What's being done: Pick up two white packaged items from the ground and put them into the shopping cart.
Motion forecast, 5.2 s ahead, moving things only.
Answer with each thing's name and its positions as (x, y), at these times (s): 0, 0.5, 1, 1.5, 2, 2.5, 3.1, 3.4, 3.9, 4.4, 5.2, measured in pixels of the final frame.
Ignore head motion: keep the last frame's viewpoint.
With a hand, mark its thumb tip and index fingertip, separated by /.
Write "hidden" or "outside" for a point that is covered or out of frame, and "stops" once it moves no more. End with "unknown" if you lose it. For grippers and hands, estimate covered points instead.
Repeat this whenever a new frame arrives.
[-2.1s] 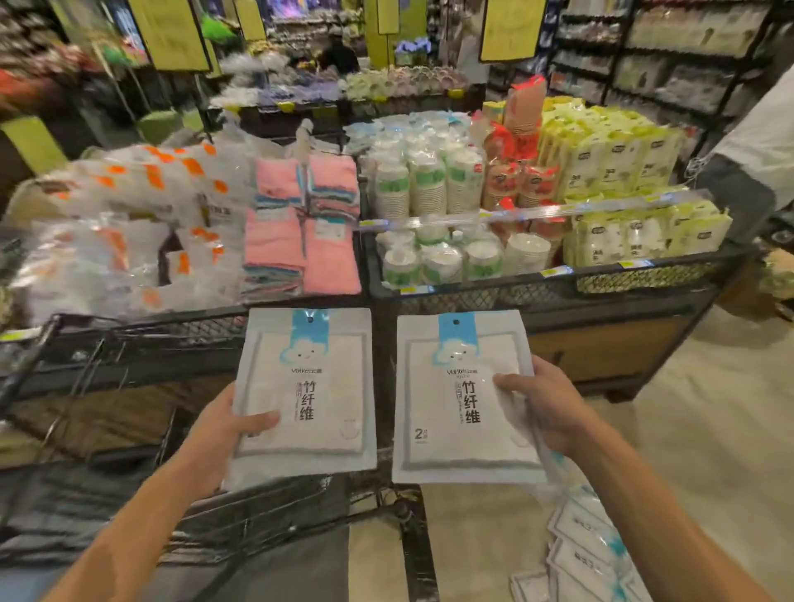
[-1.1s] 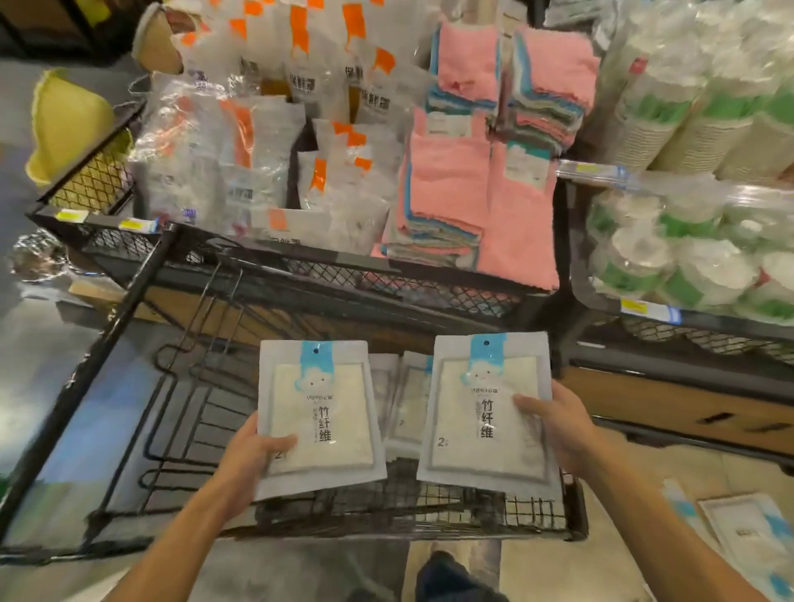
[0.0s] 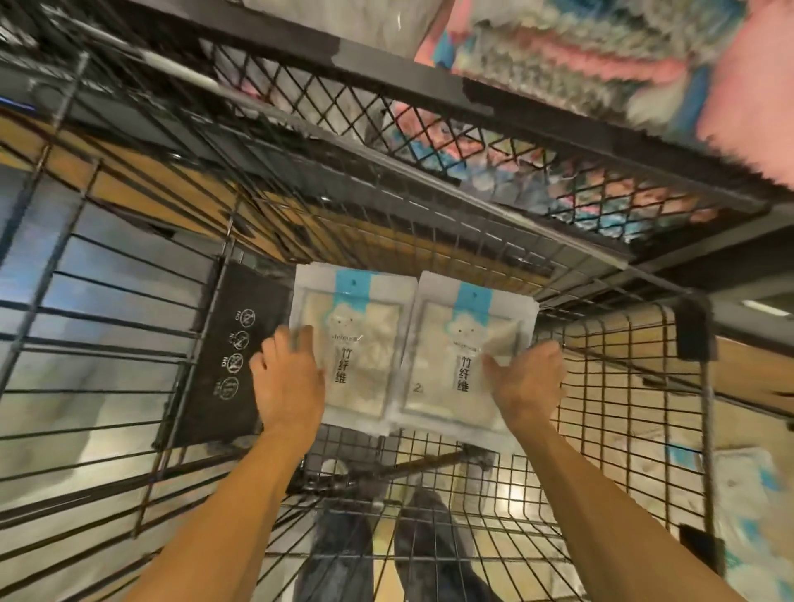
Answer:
white cloth packet with blue tab: (349, 351) (362, 401) stops
white cloth packet with blue tab: (464, 360) (482, 383) stops
white cloth packet with blue tab: hidden hidden hidden hidden (578, 577) (578, 577) (578, 577) (578, 577) (578, 577) (578, 580) outside
left hand: (320, 378)/(305, 336) (324, 309)/(275, 235) unknown
right hand: (482, 356)/(532, 352) (550, 325)/(610, 250) unknown

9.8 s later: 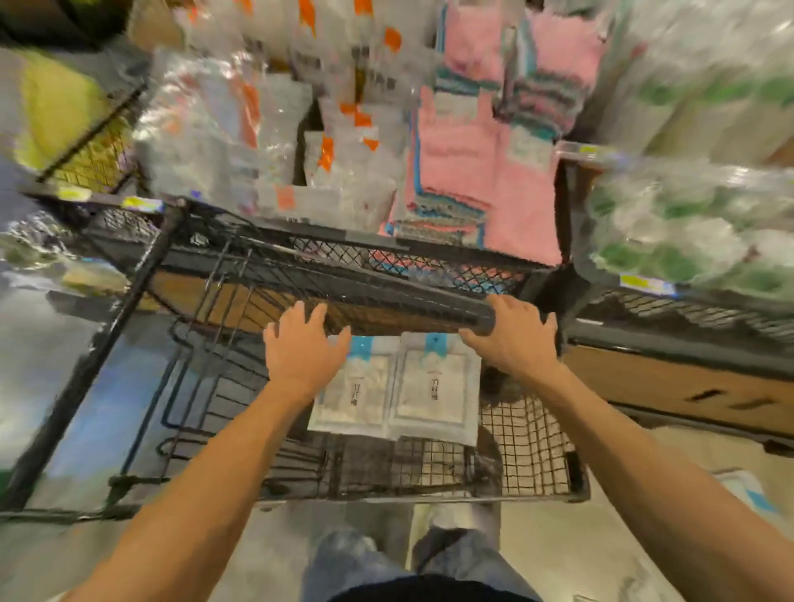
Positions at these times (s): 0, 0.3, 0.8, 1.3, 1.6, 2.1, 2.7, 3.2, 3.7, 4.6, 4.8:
white cloth packet with blue tab: hidden hidden outside outside outside outside outside outside outside (777, 591) outside
left hand: (347, 326)/(320, 301) (363, 295)/(337, 258) (580, 443)/(568, 376) outside outside outside outside outside/(606, 596) outside (758, 581)/(765, 558) outside
right hand: (460, 329)/(487, 296) (512, 337)/(552, 307) outside outside outside outside outside outside outside outside outside

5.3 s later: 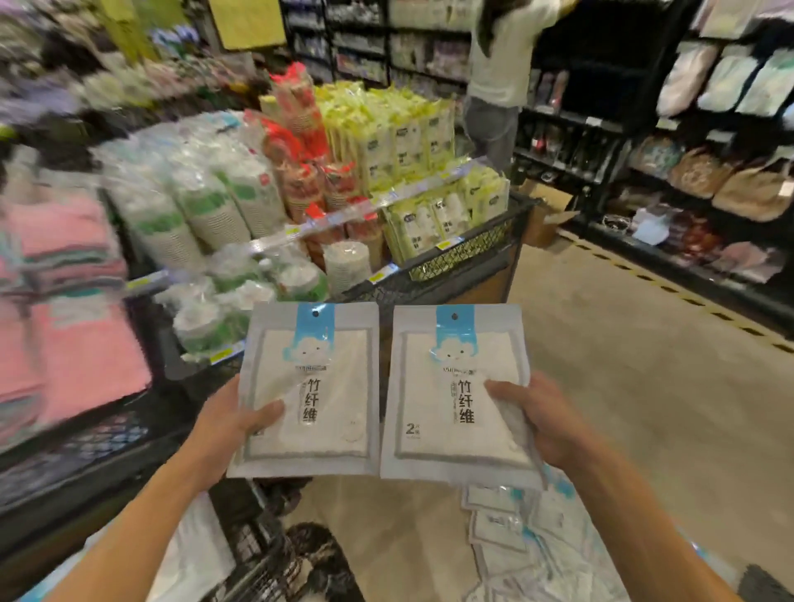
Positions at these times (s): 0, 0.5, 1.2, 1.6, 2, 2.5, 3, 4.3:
white cloth packet with blue tab: (309, 390) outside outside outside outside outside outside outside
white cloth packet with blue tab: (460, 395) (277, 504) outside (63, 573) (90, 556) (146, 561) (144, 559) outside
left hand: (294, 411)/(283, 379) outside outside outside outside outside outside outside
right hand: (485, 392)/(478, 376) (297, 480)/(292, 455) outside/(60, 581) (66, 546)/(75, 525) (82, 536)/(95, 520) (137, 555)/(153, 537) (137, 552)/(159, 510) outside/(55, 429)

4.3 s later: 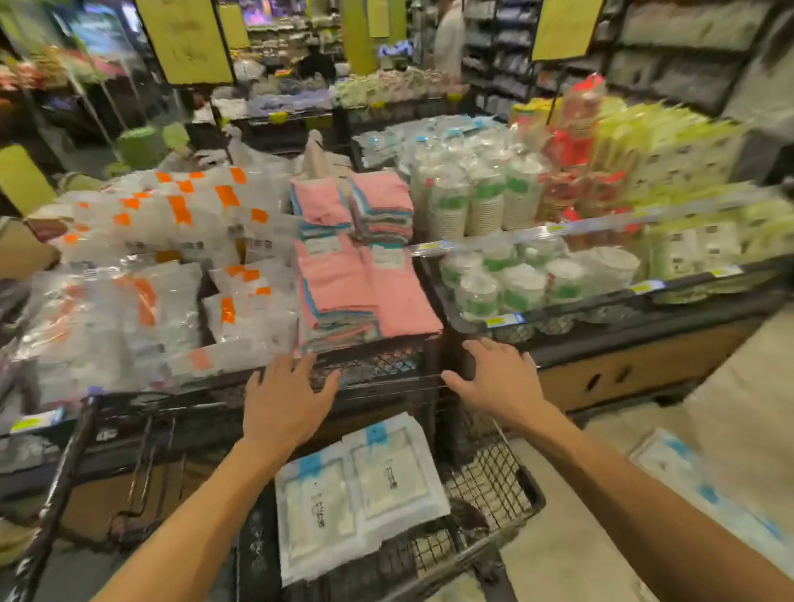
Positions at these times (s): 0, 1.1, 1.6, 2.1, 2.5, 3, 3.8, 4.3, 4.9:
white cloth packet with blue tab: hidden outside outside outside outside outside outside outside (776, 559)
left hand: (336, 369)/(313, 351) outside outside outside outside outside outside outside (748, 568)/(730, 531)
right hand: (443, 370)/(463, 339) outside outside outside outside outside outside outside outside

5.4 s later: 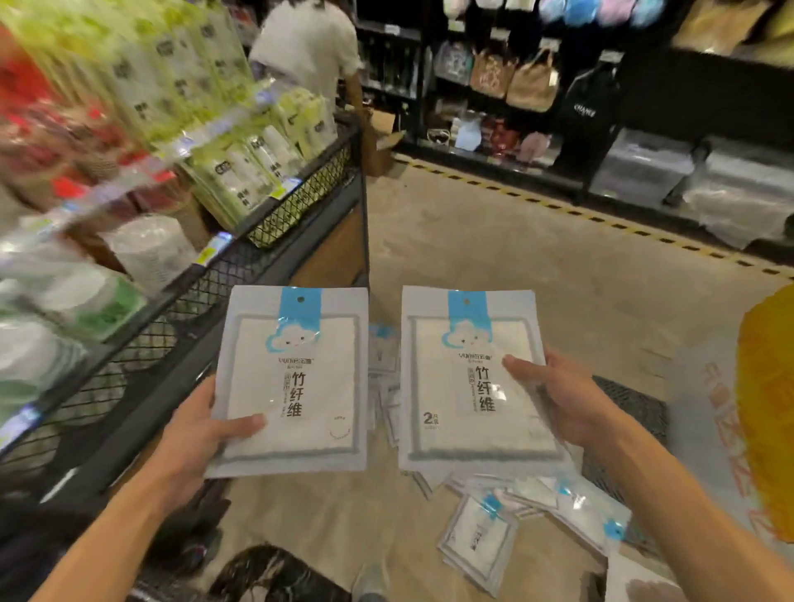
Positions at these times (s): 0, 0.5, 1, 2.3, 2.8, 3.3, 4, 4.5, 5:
white cloth packet with blue tab: (293, 380) outside hidden outside outside outside outside stops
white cloth packet with blue tab: (478, 380) (373, 415) outside outside outside outside outside stops
left hand: (268, 435)/(254, 378) outside unknown
right hand: (499, 361)/(495, 355) (393, 372)/(378, 349) outside outside outside outside outside outside outside

